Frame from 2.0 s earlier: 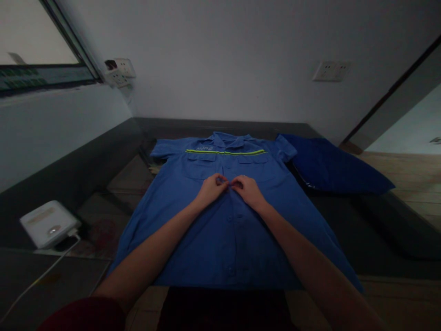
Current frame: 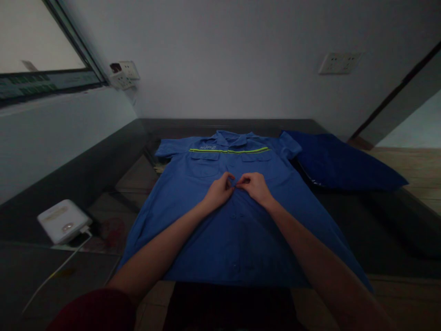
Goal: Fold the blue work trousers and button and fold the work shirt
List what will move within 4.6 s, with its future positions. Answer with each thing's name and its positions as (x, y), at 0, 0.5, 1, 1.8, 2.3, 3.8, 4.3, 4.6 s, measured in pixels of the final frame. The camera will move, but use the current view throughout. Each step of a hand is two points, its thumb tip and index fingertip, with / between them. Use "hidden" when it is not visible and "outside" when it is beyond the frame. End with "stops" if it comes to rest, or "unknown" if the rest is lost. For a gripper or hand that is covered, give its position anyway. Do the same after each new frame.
left hand: (232, 190)/(235, 180) (231, 191)/(232, 188) (232, 188)/(232, 189) (231, 190)/(227, 190) (232, 191)/(227, 189) (230, 221)/(231, 218) (233, 222)/(233, 223) (234, 220)/(233, 222)
right hand: (237, 186)/(237, 186) (237, 187)/(237, 186) (236, 186)/(237, 186) (237, 184)/(236, 185) (234, 185)/(236, 185) (241, 228)/(239, 221) (247, 223)/(241, 222) (253, 217)/(245, 214)

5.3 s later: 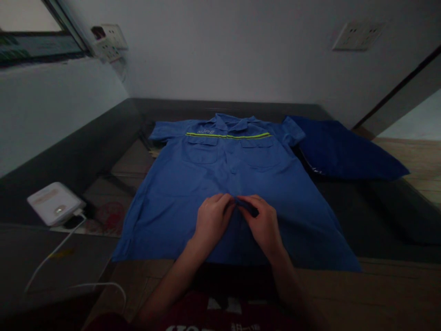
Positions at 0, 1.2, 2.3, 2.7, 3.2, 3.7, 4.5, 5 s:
left hand: (232, 204)/(233, 207) (233, 204)/(234, 206) (233, 201)/(235, 204) (232, 203)/(234, 204) (231, 205)/(235, 203) (232, 204)/(229, 196) (231, 204)/(228, 196) (231, 207)/(230, 198)
right hand: (242, 205)/(235, 199) (245, 205)/(234, 199) (248, 201)/(241, 198) (242, 202)/(237, 199) (241, 201)/(234, 201) (240, 202)/(236, 204) (239, 203)/(236, 208) (239, 205)/(234, 208)

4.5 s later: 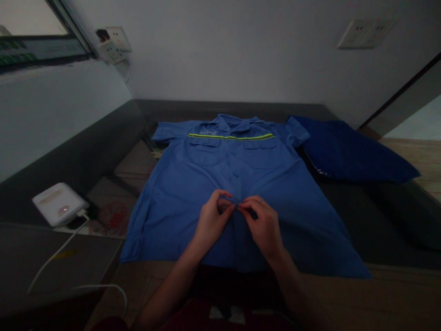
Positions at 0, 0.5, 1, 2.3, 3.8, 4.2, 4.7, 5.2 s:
left hand: (234, 206)/(230, 198) (234, 209)/(233, 200) (234, 212)/(236, 201) (234, 207)/(234, 217) (182, 222)/(186, 212) (228, 268)/(226, 255) (230, 261)/(226, 255) (239, 244)/(233, 244)
right hand: (242, 205)/(239, 210) (242, 208)/(237, 210) (244, 206)/(242, 209) (239, 204)/(237, 203) (299, 224)/(294, 211) (252, 268)/(243, 261) (253, 236)/(252, 238) (247, 231)/(245, 234)

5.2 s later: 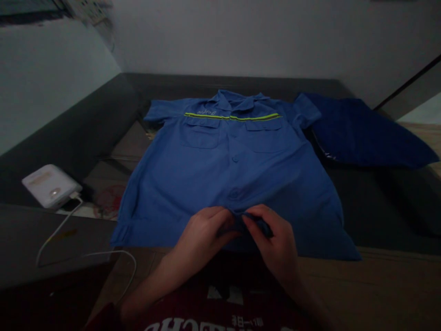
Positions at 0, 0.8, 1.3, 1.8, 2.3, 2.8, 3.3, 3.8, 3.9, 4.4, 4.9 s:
left hand: (237, 229)/(232, 229) (235, 225)/(238, 219) (234, 223)/(232, 225) (236, 224)/(236, 219) (237, 226)/(236, 224) (231, 232)/(239, 234) (235, 235)/(237, 238) (230, 227)/(238, 231) (230, 227)/(239, 230) (217, 248)/(219, 237) (194, 256)/(201, 250)
right hand: (247, 217)/(244, 220) (246, 214)/(247, 225) (243, 213)/(243, 225) (247, 212)/(239, 223) (241, 225)/(238, 223) (234, 226)/(237, 227) (235, 221)/(241, 225) (240, 221)/(244, 224) (237, 221)/(241, 224) (257, 257)/(252, 234) (276, 262)/(266, 260)

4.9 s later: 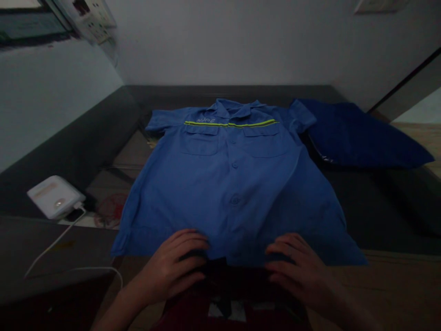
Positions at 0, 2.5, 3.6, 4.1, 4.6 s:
blue work shirt with yellow reflective stripe: (233, 171) (228, 171) (228, 171) (228, 171) (226, 159)
left hand: (196, 263)/(203, 257) (227, 143)/(230, 132) (202, 234)/(221, 216) (215, 127)/(220, 129) (217, 96)/(219, 96)

